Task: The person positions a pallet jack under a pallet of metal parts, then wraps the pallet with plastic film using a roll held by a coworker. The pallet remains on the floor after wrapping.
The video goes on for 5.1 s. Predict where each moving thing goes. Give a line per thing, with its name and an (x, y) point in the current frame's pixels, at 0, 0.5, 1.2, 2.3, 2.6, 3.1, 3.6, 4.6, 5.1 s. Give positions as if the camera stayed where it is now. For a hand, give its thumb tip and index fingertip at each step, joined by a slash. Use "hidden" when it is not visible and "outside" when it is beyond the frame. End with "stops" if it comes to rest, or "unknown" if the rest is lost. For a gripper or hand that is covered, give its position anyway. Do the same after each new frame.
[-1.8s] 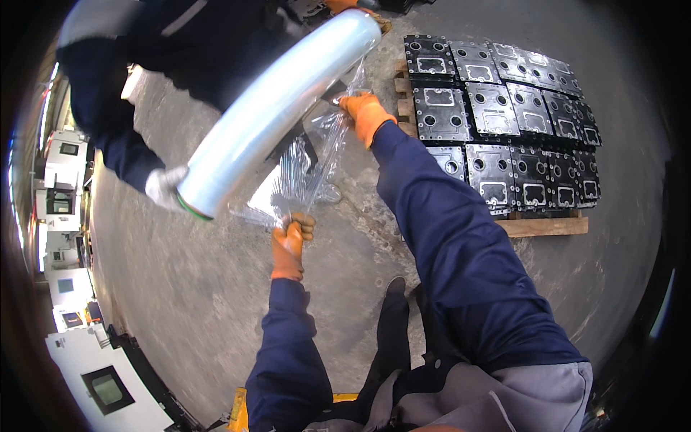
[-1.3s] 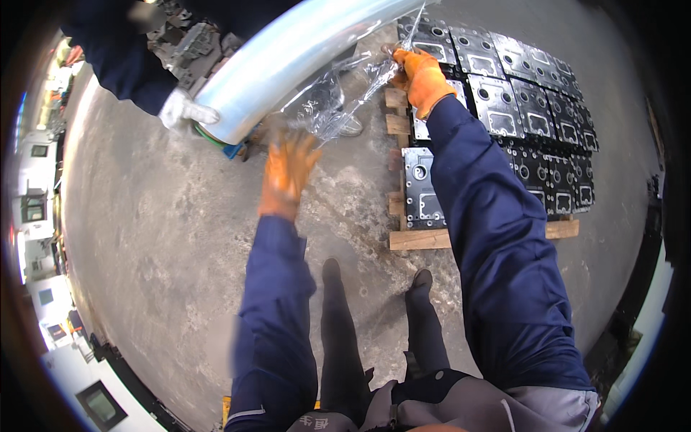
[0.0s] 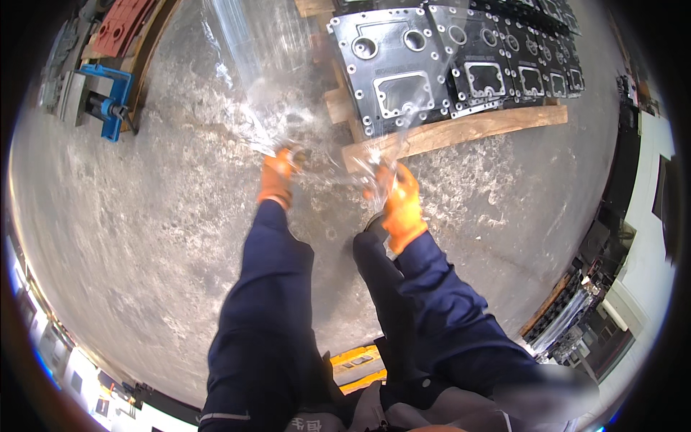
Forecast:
clear plastic stretch film: (324, 135) (343, 162) (370, 116) (373, 105) (378, 107) (376, 110) (378, 112) (409, 103) (420, 103)
left hand: (289, 147)/(295, 145) (326, 191)/(325, 197) (340, 122)/(350, 124) (355, 112)/(348, 122) (359, 119)/(346, 124) (349, 111)/(348, 119) (356, 119)/(343, 122) (381, 116)/(361, 126) (395, 118)/(373, 131)
right hand: (382, 173)/(378, 162) (387, 205)/(393, 201) (409, 144)/(412, 143) (402, 149)/(405, 147) (397, 146)/(399, 146) (392, 156)/(399, 149) (387, 159)/(395, 152) (431, 147)/(435, 140) (427, 165)/(433, 153)

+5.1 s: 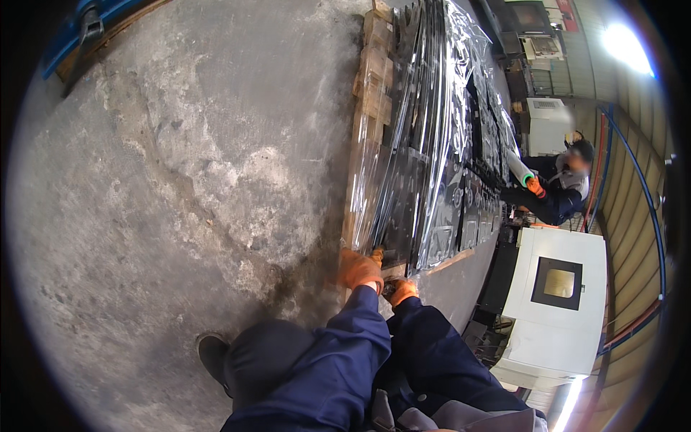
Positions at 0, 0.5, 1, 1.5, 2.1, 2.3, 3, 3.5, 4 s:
clear plastic stretch film: (397, 238) (399, 242) (385, 242) (358, 255) (350, 257) (347, 262) (393, 271) (420, 279) (415, 279)
left hand: (381, 250)/(346, 256) (384, 252)/(347, 258) (370, 252)/(335, 256) (317, 248)/(305, 248) (348, 305)/(334, 281) (389, 348)/(377, 322) (383, 272)/(386, 271) (377, 268)/(379, 269) (373, 266)/(374, 275)
right hand: (382, 294)/(387, 283) (381, 296)/(389, 287) (372, 298)/(378, 283) (363, 290)/(359, 285) (336, 306)/(337, 291) (338, 308)/(337, 294) (349, 287)/(351, 279) (384, 294)/(389, 305) unknown

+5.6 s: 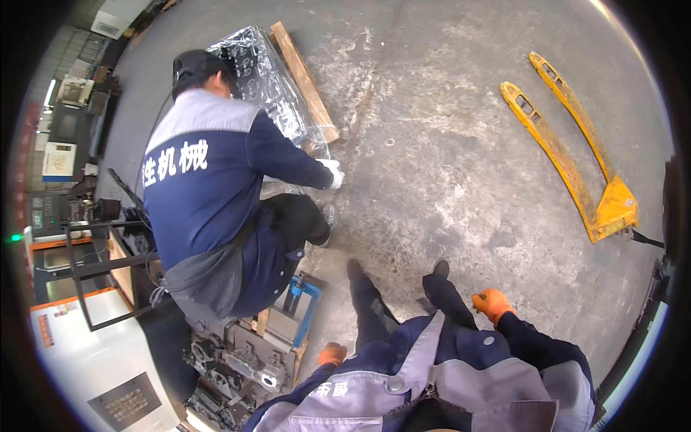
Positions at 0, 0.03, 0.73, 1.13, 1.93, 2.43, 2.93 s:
left hand: (342, 346)/(338, 346) (346, 348)/(341, 348) (375, 215)/(366, 218) (364, 133)/(358, 140) (329, 35)/(326, 44) (308, 8)/(307, 16) (274, 10)/(276, 16)
right hand: (470, 295)/(474, 303) (479, 294)/(481, 304) (521, 185)/(520, 199) (511, 116)/(514, 127) outside outside outside

